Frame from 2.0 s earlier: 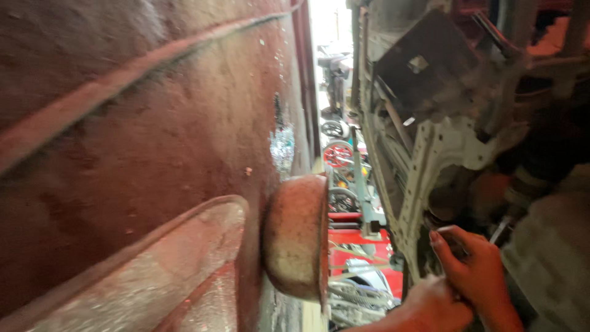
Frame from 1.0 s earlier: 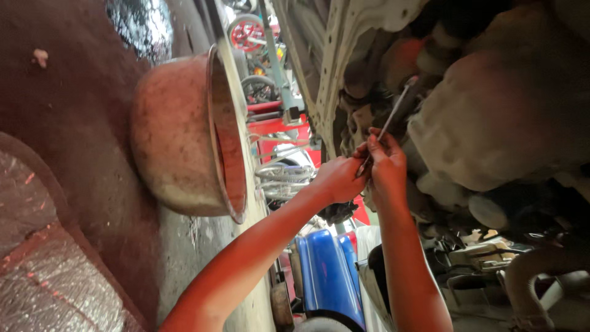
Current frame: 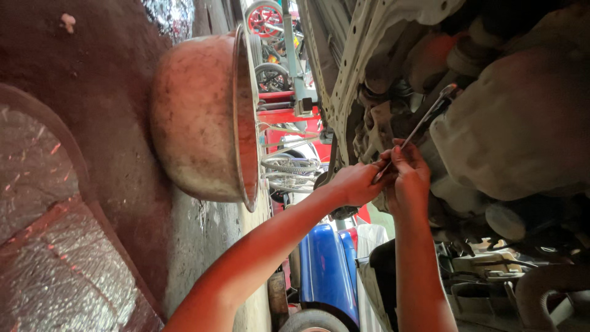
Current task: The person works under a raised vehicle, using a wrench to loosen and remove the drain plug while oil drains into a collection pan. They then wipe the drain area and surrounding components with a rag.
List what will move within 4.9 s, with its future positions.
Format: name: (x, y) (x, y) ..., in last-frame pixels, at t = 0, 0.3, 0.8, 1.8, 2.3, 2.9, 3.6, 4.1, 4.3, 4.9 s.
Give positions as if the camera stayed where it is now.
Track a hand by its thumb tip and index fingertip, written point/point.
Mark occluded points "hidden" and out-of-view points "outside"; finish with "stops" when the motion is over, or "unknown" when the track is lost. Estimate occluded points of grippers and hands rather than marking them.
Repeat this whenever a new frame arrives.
metal wrench: (415, 131) (414, 127) (410, 175) outside outside outside stops
round metal basin: (206, 118) (206, 118) (206, 118) (206, 118) (212, 123) (219, 130) (213, 124) (216, 147) (216, 162) (225, 203)
left hand: (384, 178)/(383, 168) (389, 178)/(379, 188) (421, 260)/(419, 246) unknown
right hand: (398, 148)/(396, 141) (395, 144)/(391, 139) (400, 218)/(408, 197) outside outside (268, 170)/(243, 179) (270, 159)/(236, 175) (276, 187)/(239, 203) (280, 199)/(243, 217) (285, 237)/(252, 255)

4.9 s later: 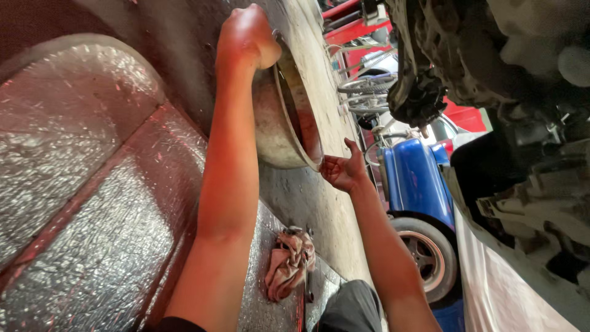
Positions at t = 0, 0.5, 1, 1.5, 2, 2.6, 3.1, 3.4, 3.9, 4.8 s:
round metal basin: (281, 109) (294, 135) (297, 139) (301, 146) stops
dark cylindrical oil filter: (576, 61) (576, 61) (576, 61) (576, 61) (576, 61) (580, 62) (584, 63) (588, 60) (579, 54) outside
left hand: (265, 46)/(256, 34) (287, 74)/(272, 69) (295, 86)/(280, 82) (299, 101)/(288, 99) (294, 109)/(284, 107) (287, 53)/(265, 62) (274, 16)/(254, 25) (273, 4)/(246, 2) (300, 16)/outside (348, 38)/(324, 10)
right hand: (348, 137)/(322, 156) (353, 164)/(323, 180) (355, 171)/(326, 187) (356, 180)/(329, 194) (357, 176)/(328, 190) (464, 142)/(452, 146) outside/(540, 53) outside/(579, 39) outside outside

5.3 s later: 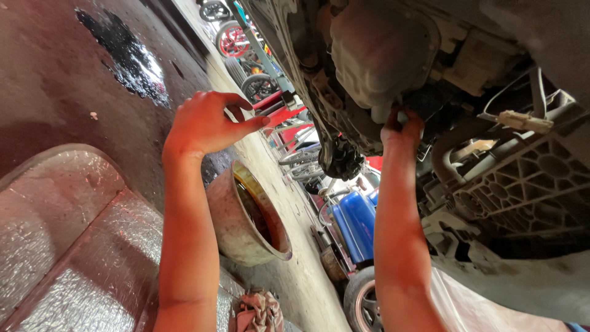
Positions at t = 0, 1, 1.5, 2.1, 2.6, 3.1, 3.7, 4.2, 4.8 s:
stained pink rag: (258, 313) (258, 313) (258, 313) (258, 313) (258, 313) (258, 313) (258, 313) (254, 329) (296, 310)
dark cylindrical oil filter: (417, 105) (412, 122) stops
right hand: (410, 101)/(411, 97) (378, 164)/(356, 163) (286, 253)/(285, 242) (267, 262)/(270, 252) (266, 263)/(270, 253) (268, 270)/(272, 258) (277, 310)/(274, 293) (270, 309)/(267, 307) (338, 292)/(336, 292)

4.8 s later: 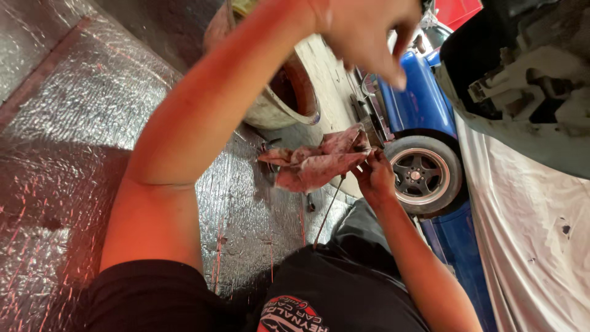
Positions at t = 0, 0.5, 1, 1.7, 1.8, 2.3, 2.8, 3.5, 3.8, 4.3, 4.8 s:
stained pink rag: (321, 161) (383, 137) (424, 112) (411, 117) (411, 124) (444, 98) (437, 56) (417, 68) (421, 57) (423, 51) (424, 32)
left hand: (391, 83)/(378, 62) (443, 150)/(423, 115) (449, 109)/(418, 99) (423, 94)/(412, 90) (424, 91)/(418, 85) (460, 99)/(457, 86) (448, 71)/(448, 50) (440, 73)/(436, 59) (441, 75)/(431, 59) (447, 69)/(434, 46) (437, 53)/(425, 28)
right hand: (371, 151)/(369, 150) (421, 128)/(413, 116) (454, 130)/(428, 114) (534, 163)/(479, 121) (534, 159)/(481, 120) (462, 115)/(438, 97) (457, 84)/(443, 69) (437, 95)/(426, 88) (441, 91)/(434, 73) (437, 87)/(435, 68) (449, 64)/(462, 44)

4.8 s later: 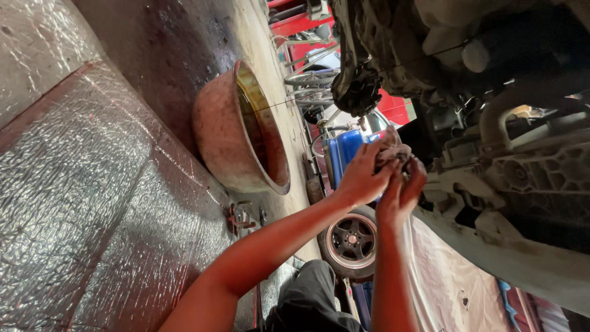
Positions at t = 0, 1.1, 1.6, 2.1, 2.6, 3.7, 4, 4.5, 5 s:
stained pink rag: (394, 153) (380, 151) (372, 150) (371, 140) (360, 147) (364, 166) (403, 174) (426, 215) (443, 237)
left hand: (395, 162)/(387, 140) (391, 156)/(382, 139) (382, 147)/(377, 133) (378, 141)/(382, 135) (368, 127)/(393, 127) (398, 165)/(390, 161) (430, 194)/(427, 191) (450, 253)/(455, 220) (450, 272)/(458, 230)
right hand: (402, 171)/(411, 158) (483, 58)/(477, 65) (430, 98)/(439, 97) (365, 139)/(374, 127) (320, 148)/(353, 128) (340, 185)/(360, 169) (383, 193)/(403, 180) (402, 230)/(425, 221) (439, 241)/(449, 232)

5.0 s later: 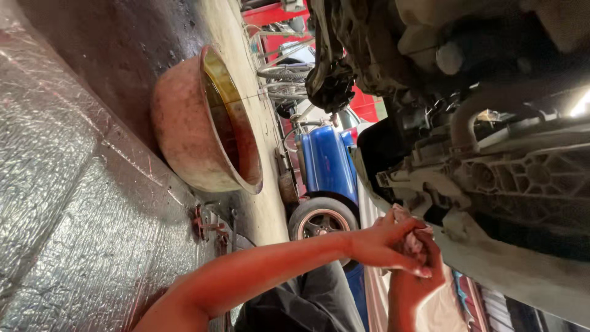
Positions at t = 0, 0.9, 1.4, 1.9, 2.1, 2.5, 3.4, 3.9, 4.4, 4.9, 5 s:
stained pink rag: (412, 238) (404, 182) (394, 163) (379, 160) (374, 161) (359, 160) (356, 160) (343, 172) stops
left hand: (418, 272)/(425, 231) (401, 199)/(422, 185) (383, 178)/(400, 160) (371, 165)/(384, 149) (364, 162)/(378, 146) (353, 141)/(366, 128) (358, 139)/(367, 124) (347, 126)/(363, 130) (347, 131)/(360, 134) stops
right hand: (408, 242)/(417, 234) (389, 198)/(405, 188) (382, 181)/(394, 164) (370, 182)/(379, 154) (363, 180)/(372, 151) (357, 171)/(377, 135) (328, 176)/(346, 147) (445, 87)/(496, 56) (424, 77)/(472, 46) (429, 69)/(476, 40) (431, 69)/(478, 39)

